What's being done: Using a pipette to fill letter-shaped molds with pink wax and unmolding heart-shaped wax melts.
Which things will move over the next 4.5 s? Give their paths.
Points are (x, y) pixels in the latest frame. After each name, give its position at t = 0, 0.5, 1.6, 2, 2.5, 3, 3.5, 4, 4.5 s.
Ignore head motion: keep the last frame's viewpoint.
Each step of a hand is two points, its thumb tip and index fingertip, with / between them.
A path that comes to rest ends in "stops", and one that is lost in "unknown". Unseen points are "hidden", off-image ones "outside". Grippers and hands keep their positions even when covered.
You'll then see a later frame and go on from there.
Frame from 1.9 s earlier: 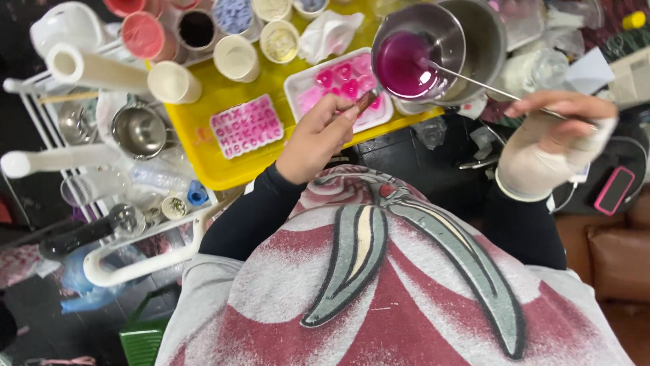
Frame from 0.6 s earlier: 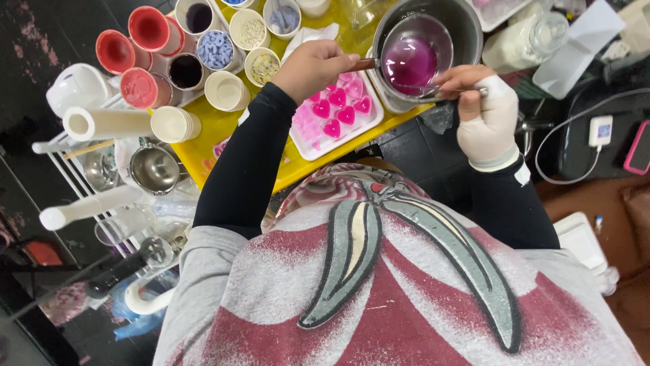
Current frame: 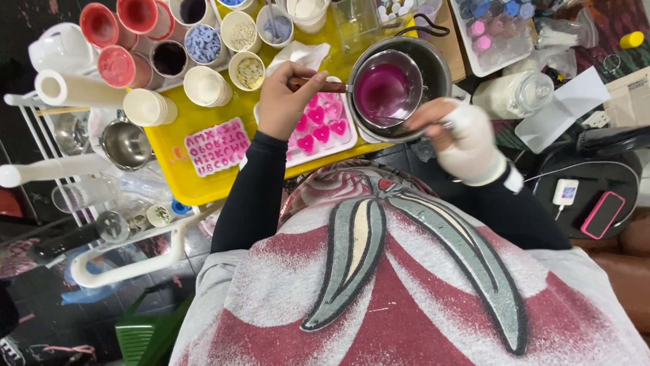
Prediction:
small steel saucepan with wooden handle: (387, 87) (361, 87) (353, 83) (353, 83) (348, 79) (344, 79) (344, 77) (349, 77) (352, 80)
long metal stirring spoon: (406, 121) (396, 120) (370, 119) (369, 122) (422, 93) (457, 92) (422, 102) (449, 85) (465, 73)
left hand: (321, 77)/(313, 77) (290, 78)/(288, 82) (287, 79)/(272, 71) (288, 79)/(270, 75) (283, 78)/(266, 72) (278, 75)/(261, 71) (277, 72)/(262, 68) (283, 72)/(267, 66) (287, 75)/(269, 71)
right hand: (425, 124)/(419, 121) (412, 123)/(405, 121) (380, 136)/(378, 134) (379, 128)/(376, 124) (481, 94)/(464, 91) (526, 88)/(503, 90) (476, 113)/(468, 100) (522, 88)/(500, 80) (549, 45)/(520, 52)

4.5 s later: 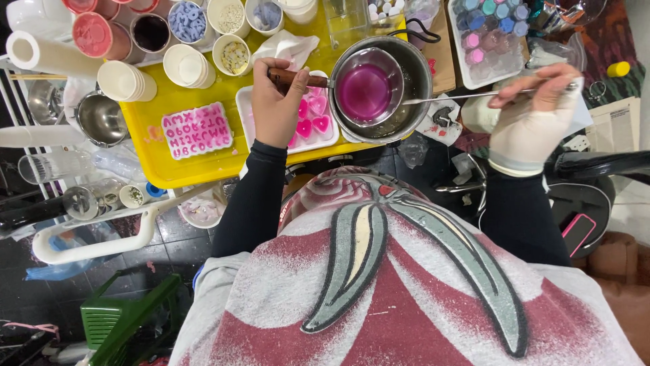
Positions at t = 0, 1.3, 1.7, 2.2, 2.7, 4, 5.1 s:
small steel saucepan with wooden handle: (369, 86) (383, 90) stops
long metal stirring spoon: (482, 95) (464, 93) (461, 91) (460, 94) (463, 93) (460, 99) (455, 105)
single white paper cup: (120, 80) (120, 80) (120, 80) (126, 88) (94, 84) (167, 74) (199, 74)
short stack of white paper cups: (187, 66) (187, 66) (187, 66) (187, 66) (187, 66) (176, 78) (128, 74)
left hand: (306, 74)/(287, 66) (205, 92)/(211, 80) (172, 92)/(160, 78) (164, 98)/(153, 88) (131, 96)/(123, 87) (187, 88)/(188, 87) (230, 87)/(226, 85)
right hand: (569, 80)/(538, 82) (525, 106)/(504, 104) (525, 105)/(504, 103) (520, 102)/(497, 103) (522, 102)/(499, 104) (516, 106)/(496, 104) (512, 109)/(492, 108)

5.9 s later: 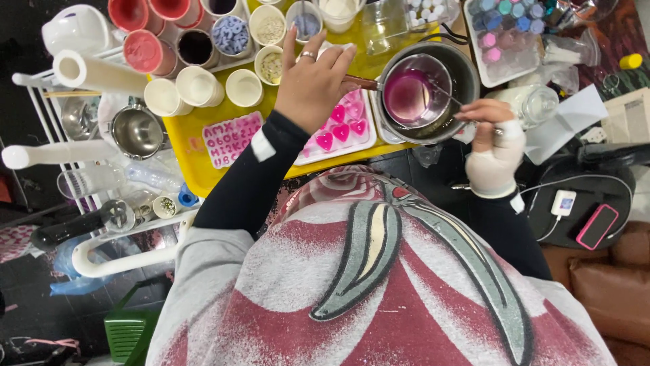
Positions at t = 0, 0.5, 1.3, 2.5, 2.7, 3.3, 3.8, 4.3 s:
small steel saucepan with wooden handle: (416, 91) (411, 96) (404, 101) (395, 96) stops
long metal stirring spoon: (457, 102) (447, 105) (479, 113) (477, 128) (472, 127) (460, 124) (452, 122) (454, 124)
left hand: (356, 83)/(350, 45) (356, 105)/(347, 101) (349, 116)/(338, 120) (345, 120)/(330, 124) stops
right hand: (481, 122)/(472, 114) (477, 120)/(465, 116) (542, 129)/(520, 125) (524, 173)/(512, 149) (511, 168)/(504, 150) (509, 154)/(496, 138) (500, 126)/(487, 124) (499, 135)/(489, 130)

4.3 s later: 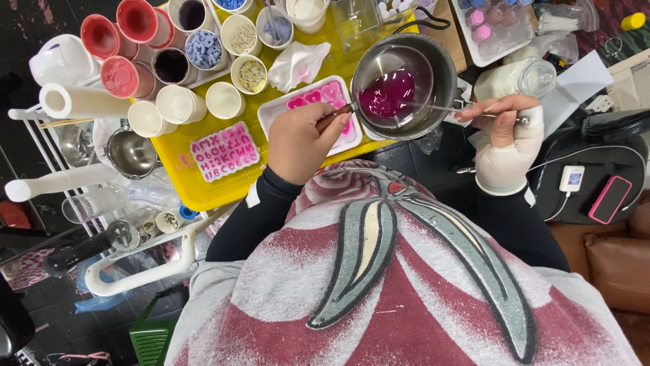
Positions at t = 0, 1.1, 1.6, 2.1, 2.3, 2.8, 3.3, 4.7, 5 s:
long metal stirring spoon: (459, 111) (495, 113) (491, 114) (491, 102) (470, 106) (491, 117) (524, 113) (431, 135) (445, 129)
right hand: (507, 116)/(496, 113) (569, 129)/(548, 117) (566, 119)/(546, 111) (573, 111)/(556, 108) (533, 115)/(532, 107) (544, 127)/(552, 114) (604, 132)/(597, 113) (454, 153)/(456, 148) (467, 143)/(462, 140)

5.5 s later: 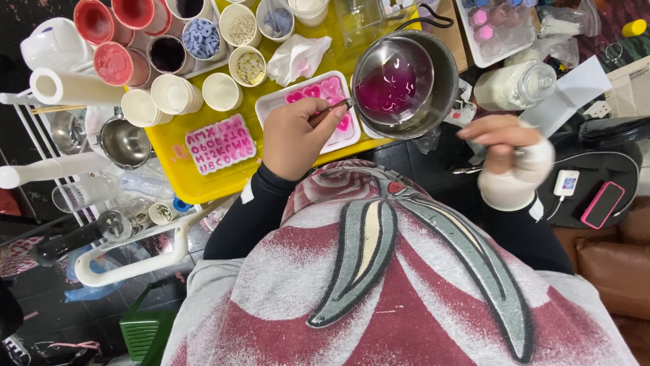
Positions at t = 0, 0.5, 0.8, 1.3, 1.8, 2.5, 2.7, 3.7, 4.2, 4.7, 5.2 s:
small steel saucepan with wooden handle: (394, 79) (386, 80) (376, 79) (336, 83) (230, 75) (208, 67) (209, 66) (202, 66) (208, 67) (223, 82) (221, 83)
long metal stirring spoon: (455, 127) (470, 107) (465, 105) (427, 103) (315, 109) (274, 106) (267, 99) (266, 96) (266, 99) (260, 106) (258, 114)
left hand: (342, 111)/(331, 115) (328, 108)/(327, 108) (320, 106)/(322, 110) (284, 115)/(283, 117) (200, 127)/(204, 126) (182, 114)/(181, 109) (184, 113)/(181, 108) (188, 119)/(176, 108) (195, 126)/(180, 113) (205, 136)/(192, 122) (205, 137)/(191, 124)
right hand: (490, 146)/(482, 140) (531, 130)/(521, 117) (529, 128)/(514, 118) (488, 120)/(472, 114) (355, 133)/(350, 136) (308, 130)/(305, 134) (296, 128)/(295, 129) (292, 125)/(283, 120) (292, 130)/(280, 129) (284, 134)/(266, 135) (291, 135)/(269, 137)

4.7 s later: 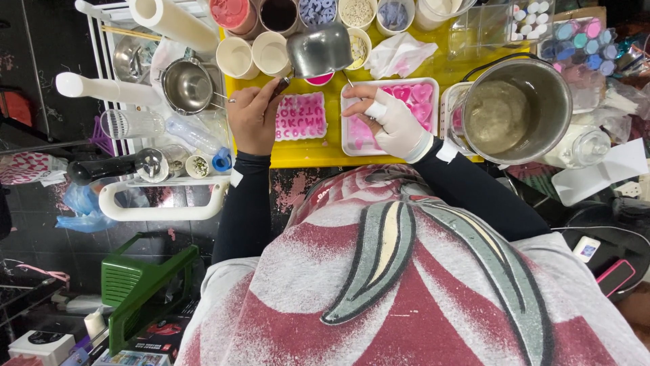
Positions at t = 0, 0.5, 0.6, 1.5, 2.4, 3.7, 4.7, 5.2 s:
small steel saucepan with wooden handle: (319, 51) (316, 51) (315, 49) (318, 50) (317, 46) (308, 35) (318, 46) (316, 46)
long metal stirring spoon: (350, 84) (345, 92) (345, 88) (339, 89) (344, 88) (365, 75) (349, 91) (347, 94)
right hand: (361, 119)/(347, 115) (367, 123)/(349, 118) (367, 122)/(349, 115) (358, 123)/(338, 115) (362, 122)/(349, 112) (376, 106)/(369, 96) (366, 115)/(356, 104) (362, 116)/(353, 106)

